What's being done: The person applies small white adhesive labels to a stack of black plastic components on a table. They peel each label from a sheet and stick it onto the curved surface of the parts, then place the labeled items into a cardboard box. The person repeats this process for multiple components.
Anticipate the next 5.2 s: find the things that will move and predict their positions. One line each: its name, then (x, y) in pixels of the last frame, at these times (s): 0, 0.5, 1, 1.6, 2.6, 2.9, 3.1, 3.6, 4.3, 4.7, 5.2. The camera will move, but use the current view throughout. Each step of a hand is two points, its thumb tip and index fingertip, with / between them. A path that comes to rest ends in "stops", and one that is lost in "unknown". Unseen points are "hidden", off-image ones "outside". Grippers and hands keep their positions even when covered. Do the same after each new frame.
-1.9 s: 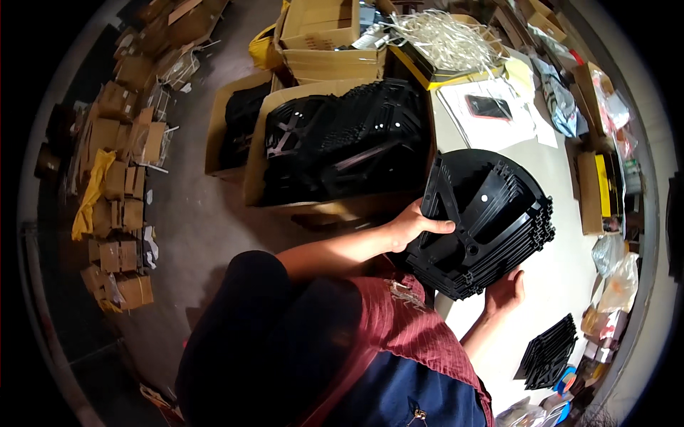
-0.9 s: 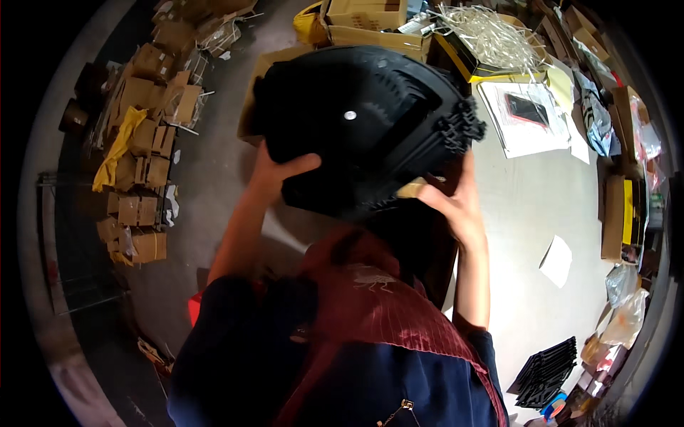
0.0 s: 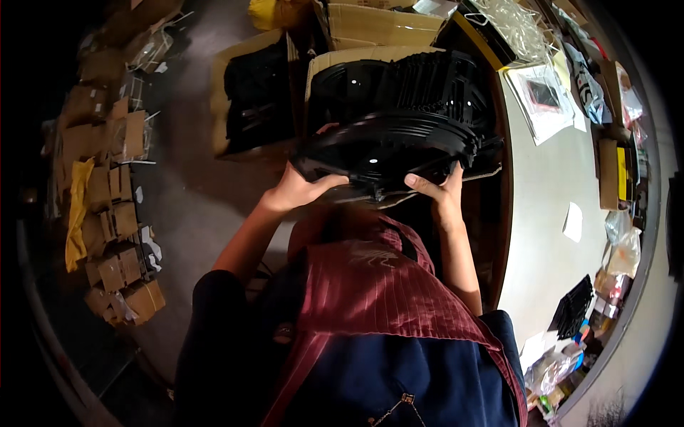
large stack of black plastic fan-shaped parts: (383, 153) (380, 168) (367, 164) (376, 165) (356, 161) (353, 143) (356, 147) (358, 154) (366, 167) (356, 158) (367, 163)
left hand: (346, 179)/(340, 134) (335, 185)/(337, 145) (289, 182)/(302, 124) (317, 173)/(353, 132) (315, 180)/(342, 135) (322, 153)/(368, 116) (357, 140)/(383, 119) (365, 147)/(386, 134) (375, 151)/(387, 131) (296, 158)/(293, 166) (337, 193)/(332, 151)
right hand: (407, 179)/(441, 142) (382, 195)/(440, 164) (379, 185)/(446, 163) (379, 190)/(442, 160) (361, 186)/(425, 146) (363, 176)/(422, 146) (366, 177)/(394, 146) (362, 177)/(375, 185) (408, 185)/(421, 142) (457, 197)/(454, 205) (417, 202)/(430, 199)

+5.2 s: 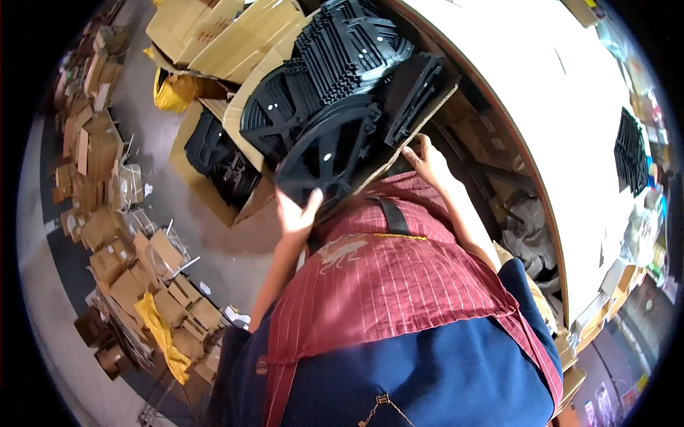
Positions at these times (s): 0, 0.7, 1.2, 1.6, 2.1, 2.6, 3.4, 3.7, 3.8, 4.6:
large stack of black plastic fan-shaped parts: (327, 152) (345, 149) (357, 151) (354, 145) (349, 145) (303, 143) (352, 86) (423, 74) (445, 79) (428, 138)
left hand: (318, 197)/(289, 167) (326, 219)/(279, 136) (356, 194)/(329, 148) (338, 193)/(324, 156) (331, 184)/(313, 146) (272, 182)/(256, 145) (234, 129)/(242, 98) (279, 92)/(292, 69) (270, 93)/(284, 66) (234, 118)/(264, 94)
right hand: (403, 149)/(417, 135) (366, 178)/(380, 169) (339, 176)/(336, 170) (367, 167)/(362, 168) (352, 162)/(368, 160) (334, 163)/(362, 127) (396, 128)/(376, 131) (361, 146)/(353, 147) (361, 148)/(353, 148) (355, 150)/(351, 142)

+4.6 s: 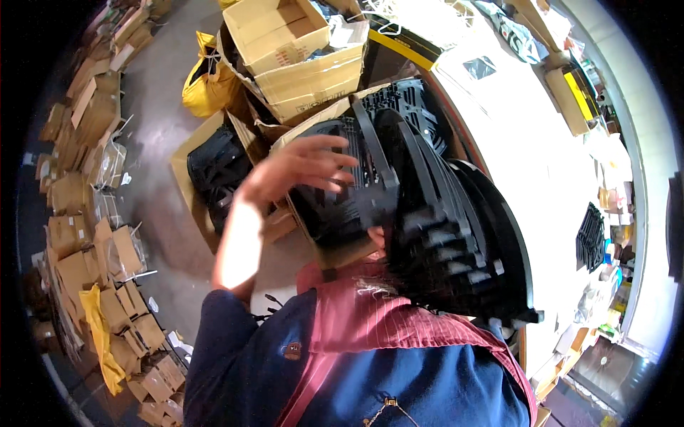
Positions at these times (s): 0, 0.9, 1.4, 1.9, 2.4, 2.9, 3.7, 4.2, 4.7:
large stack of black plastic fan-shaped parts: (438, 219) (358, 202) (355, 231) (360, 239) (352, 238) (391, 232) (393, 230) (381, 236) (378, 237)
left hand: (330, 155)/(344, 144) (337, 252)/(302, 219) (313, 262)/(314, 234) (311, 250)/(317, 240) (340, 239)/(333, 210) (365, 257)/(367, 207) (399, 243)/(391, 213) (391, 201)/(389, 169) (382, 242)/(372, 206)
right hand: (391, 217)/(379, 209) (409, 204)/(399, 156) (401, 221)/(378, 189) (414, 231)/(383, 199) (376, 239)/(366, 222) (458, 238)/(473, 224) (441, 190)/(460, 188) (440, 196)/(458, 192) (426, 212)/(441, 205)

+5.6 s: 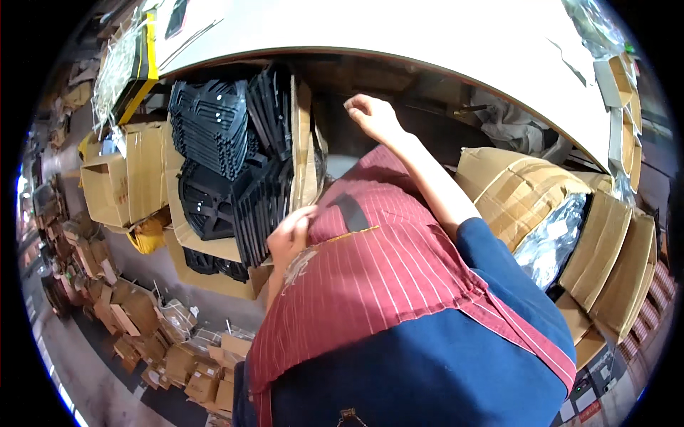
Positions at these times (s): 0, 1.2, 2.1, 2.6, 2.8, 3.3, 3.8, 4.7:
white label sheet: hidden (576, 56) (576, 56) (576, 56) (576, 56) (573, 61) outside outside
left hand: (303, 218)/(309, 208) outside outside outside outside outside outside outside
right hand: (351, 111)/(348, 106) (432, 5)/(431, 2) outside outside outside (569, 64)/(596, 81) outside outside

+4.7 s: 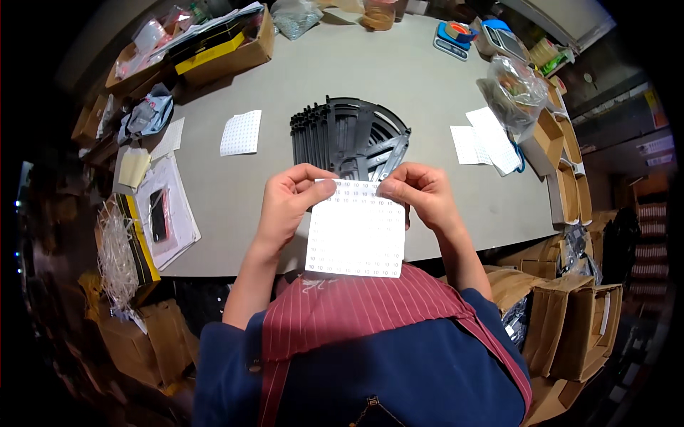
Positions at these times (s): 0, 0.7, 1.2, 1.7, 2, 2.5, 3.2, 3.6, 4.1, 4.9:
white label sheet: (356, 228) (330, 216) (304, 218) (296, 210) (270, 215) (296, 205) (285, 211) (316, 211) (316, 216) (322, 215)
black plastic fan-shaped part: (367, 139) (367, 139) (359, 151) (359, 143) (450, 165) (422, 188) (422, 188) hidden hidden hidden
black plastic fan-shaped part: hidden hidden hidden hidden (359, 154) (358, 154) (430, 149) (442, 186) (439, 180) (439, 180)
black plastic fan-shaped part: hidden hidden hidden hidden hidden hidden (336, 149) (336, 149) (336, 149) (351, 153)
left hand: (331, 185)/(334, 180) (323, 187)/(319, 186) (291, 189)/(293, 190) (275, 186)/(278, 186) (248, 194)/(252, 194) (275, 182)/(280, 182) (264, 190)/(268, 187) (303, 185)/(304, 187) (306, 187)/(302, 191) (297, 183)/(310, 190)
right hand: (386, 185)/(385, 191) (354, 187)/(347, 174) (365, 134)/(371, 132) (367, 125)/(385, 132) (453, 154)/(469, 165) (364, 138)/(364, 131) (432, 129)/(445, 141) (438, 168)/(458, 173) (343, 188)/(336, 174) (358, 130)/(366, 128)

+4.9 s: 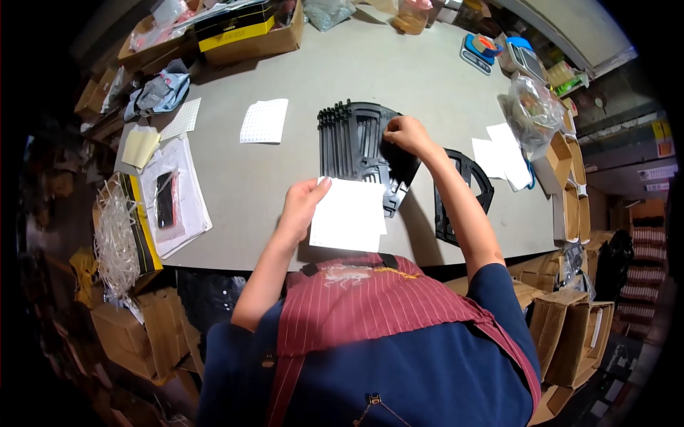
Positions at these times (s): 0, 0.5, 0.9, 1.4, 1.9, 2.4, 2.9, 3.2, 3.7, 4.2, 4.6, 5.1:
white label sheet: (348, 215) (330, 205) (335, 205) (346, 212) (341, 219) (341, 220) (332, 221) (341, 221) (350, 226) (407, 249) (410, 250) (414, 252)
black plastic fan-shaped part: (382, 155) (417, 139) (468, 195) (465, 192) (465, 192) hidden hidden hidden hidden hidden hidden hidden
black plastic fan-shaped part: hidden (378, 153) (378, 153) (380, 156) (383, 155) (470, 202) (471, 194) (464, 195) (468, 194) (471, 196) stops
left hand: (327, 180)/(338, 188) (302, 178)/(313, 180) (306, 176)/(317, 174) (319, 181)/(321, 185) (318, 187)/(319, 192) (318, 186)/(321, 190) (308, 190)/(310, 195) (316, 188)/(318, 193) (326, 193)/(328, 198) (425, 229)/(420, 232) (426, 231)/(431, 228) (429, 232)/(432, 235)
right hand: (386, 132)/(393, 131) (420, 128)/(431, 139) (472, 186)/(483, 190) (379, 140)/(380, 133) (381, 139)/(399, 144) (471, 193)/(482, 197) (468, 184)/(477, 189) (459, 182)/(472, 188) (442, 229)/(437, 220) (443, 224)/(440, 219) (443, 223)/(442, 221) (445, 230)/(439, 222)

